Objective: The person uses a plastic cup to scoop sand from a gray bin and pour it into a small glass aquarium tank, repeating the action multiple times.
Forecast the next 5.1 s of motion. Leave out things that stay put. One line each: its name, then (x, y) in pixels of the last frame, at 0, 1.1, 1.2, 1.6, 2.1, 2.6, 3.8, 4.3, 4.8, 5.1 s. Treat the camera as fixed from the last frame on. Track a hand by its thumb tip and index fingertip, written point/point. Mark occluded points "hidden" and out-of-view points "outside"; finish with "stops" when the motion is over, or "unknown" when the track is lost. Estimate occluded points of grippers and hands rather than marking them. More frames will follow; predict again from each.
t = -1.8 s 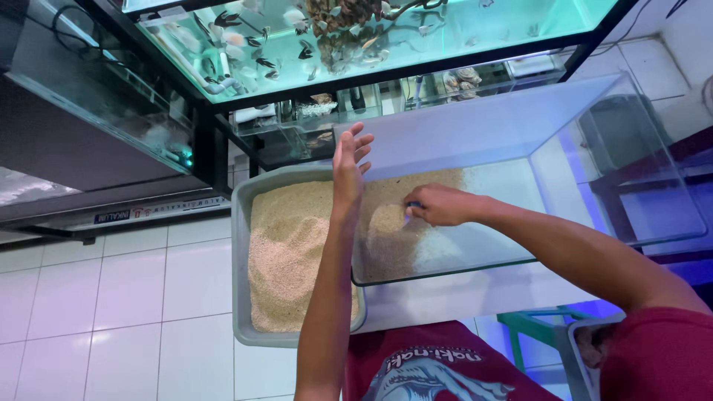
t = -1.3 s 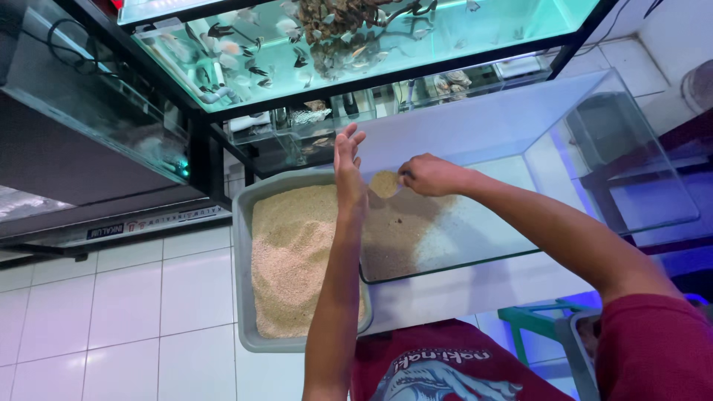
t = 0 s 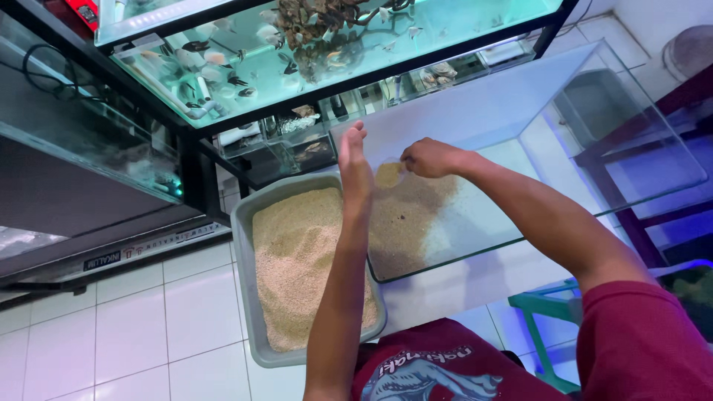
clear plastic scoop with blue cap: (392, 174) (428, 151) (428, 142) (456, 144) (478, 139) (475, 145) (418, 183) (320, 280) (345, 297) (322, 308)
left hand: (351, 131)/(360, 120) (399, 149)/(400, 148) (399, 151)/(400, 149) (406, 155)/(408, 153) (416, 168)/(420, 163) (417, 171)/(421, 168) (395, 150)/(407, 139) (266, 250)/(311, 231) (268, 332)/(272, 310) (275, 328)/(277, 307)
right hand: (405, 162)/(403, 164) (445, 143)/(441, 143) (447, 140)/(442, 140) (472, 137)/(470, 138) (495, 133)/(501, 136) (488, 142)/(497, 144) (431, 183)/(422, 169) (337, 298)/(330, 270) (347, 315)/(351, 298) (319, 317)/(326, 303)

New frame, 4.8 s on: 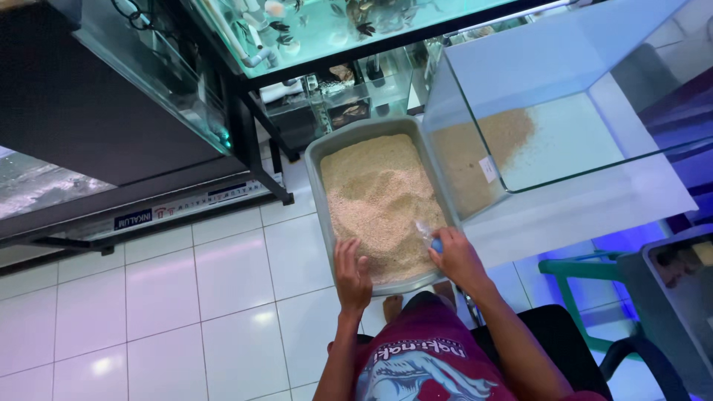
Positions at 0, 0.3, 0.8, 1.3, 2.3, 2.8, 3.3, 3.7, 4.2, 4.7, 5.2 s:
clear plastic scoop with blue cap: (427, 234) (402, 244) (421, 243) (417, 228) (557, 105) (525, 147) (510, 168) (515, 165) (544, 141) (558, 124) (568, 106)
left hand: (364, 258)/(361, 241) (367, 256)/(363, 240) (365, 260)/(365, 240) (344, 228)/(369, 205) (481, 73)/(505, 65) (509, 77)/(511, 78) (529, 74)/(521, 81) (532, 79)/(523, 85) (535, 110)/(525, 113) (540, 126)/(528, 129) (543, 125)/(531, 130)
right hand: (429, 251)/(433, 235) (402, 252)/(406, 240) (427, 241)/(426, 233) (436, 231)/(430, 218) (597, 105)/(589, 91) (547, 141)/(537, 134) (525, 161)/(518, 155) (534, 158)/(522, 153) (560, 131)/(552, 131) (579, 113)/(573, 113) (584, 97)/(585, 97)

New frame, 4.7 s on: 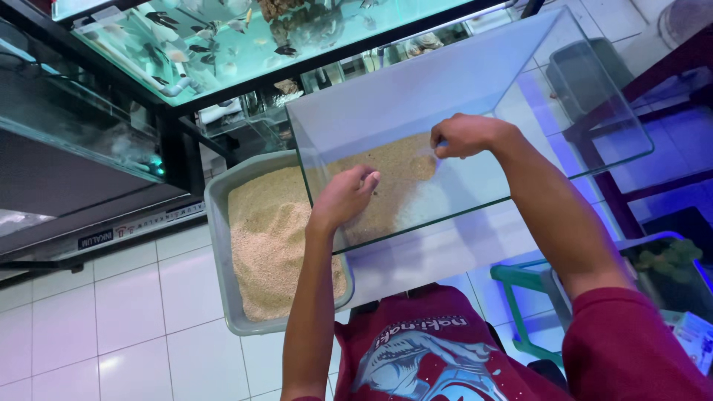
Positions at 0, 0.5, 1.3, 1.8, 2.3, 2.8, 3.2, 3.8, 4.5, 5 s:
clear plastic scoop with blue cap: (424, 163) (441, 141) (456, 112) (455, 105) (386, 169) (301, 248) (271, 257) (300, 237) (299, 273) (232, 267)
left hand: (379, 177)/(380, 176) (380, 177)/(382, 177) (380, 177)/(383, 175) (375, 170)/(371, 159) (356, 147)/(361, 136) (249, 207)/(295, 204) (222, 262)/(243, 246) (245, 291)/(250, 276) (229, 291)/(242, 272) (197, 260)/(214, 239)
right hand: (439, 153)/(441, 150) (451, 133)/(459, 130) (468, 111)/(476, 102) (459, 110)/(462, 95) (407, 163)/(397, 152) (311, 263)/(312, 231) (283, 266)/(282, 248) (308, 249)/(307, 234) (298, 267)/(301, 262) (252, 260)/(248, 258)

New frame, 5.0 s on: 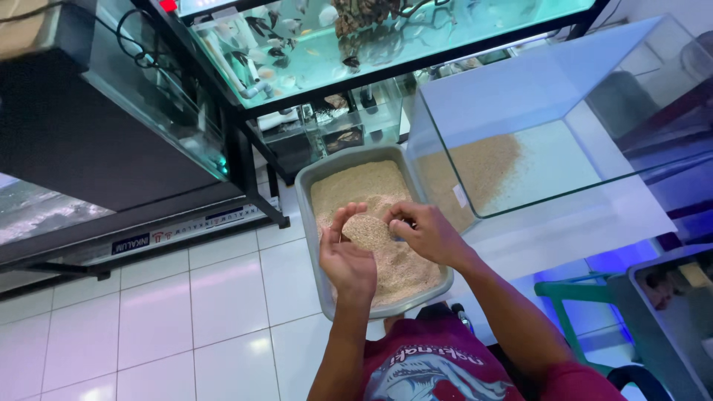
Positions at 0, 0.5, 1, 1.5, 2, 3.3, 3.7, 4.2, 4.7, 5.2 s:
clear plastic scoop with blue cap: (370, 231) (468, 140) (538, 109) (486, 155) (484, 144) (474, 140) (474, 142) (473, 142) (481, 134) (484, 131)
left hand: (323, 228)/(340, 208) (413, 125)/(443, 108) (511, 79)/(514, 84) (466, 89)/(462, 91) (491, 109)/(486, 131) (468, 88)/(464, 91) (470, 82)/(467, 86) (475, 82)/(471, 88) (480, 90)/(474, 101) (486, 95)/(482, 106)
right hand: (392, 223)/(385, 223) (502, 124)/(483, 134) (557, 93)/(556, 109) (498, 145)/(498, 151) (498, 132)/(493, 143) (489, 144)/(482, 139) (486, 146)/(481, 140) (486, 144)/(482, 137) (499, 133)/(493, 128) (504, 132)/(497, 126)

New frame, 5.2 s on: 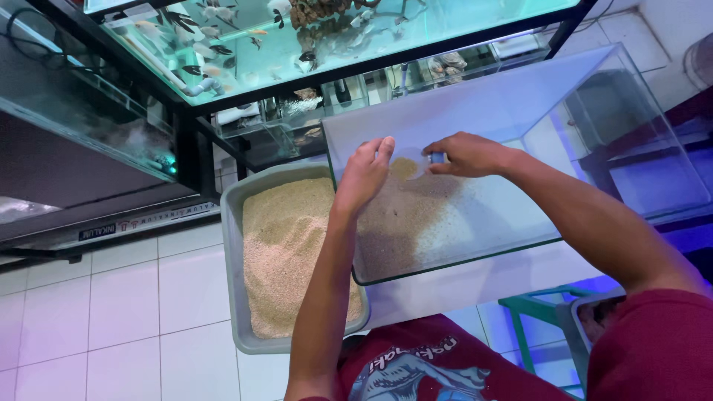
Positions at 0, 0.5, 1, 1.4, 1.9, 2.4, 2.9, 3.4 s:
clear plastic scoop with blue cap: (410, 165) (422, 177) (442, 171) (459, 149) (426, 169) (414, 169) (307, 288) (320, 295)
left hand: (391, 139)/(397, 145) (403, 157)/(405, 158) (409, 176)/(410, 181) (407, 176)/(412, 177) (402, 161)/(397, 149) (394, 143)/(408, 134) (245, 275)/(283, 252) (252, 327)/(252, 306)
right hand: (429, 169)/(427, 159) (439, 176)/(436, 167) (456, 175)/(455, 166) (465, 160)/(470, 147) (444, 171)/(441, 156) (429, 183)/(424, 155) (326, 311)/(321, 282) (325, 314)/(326, 294)

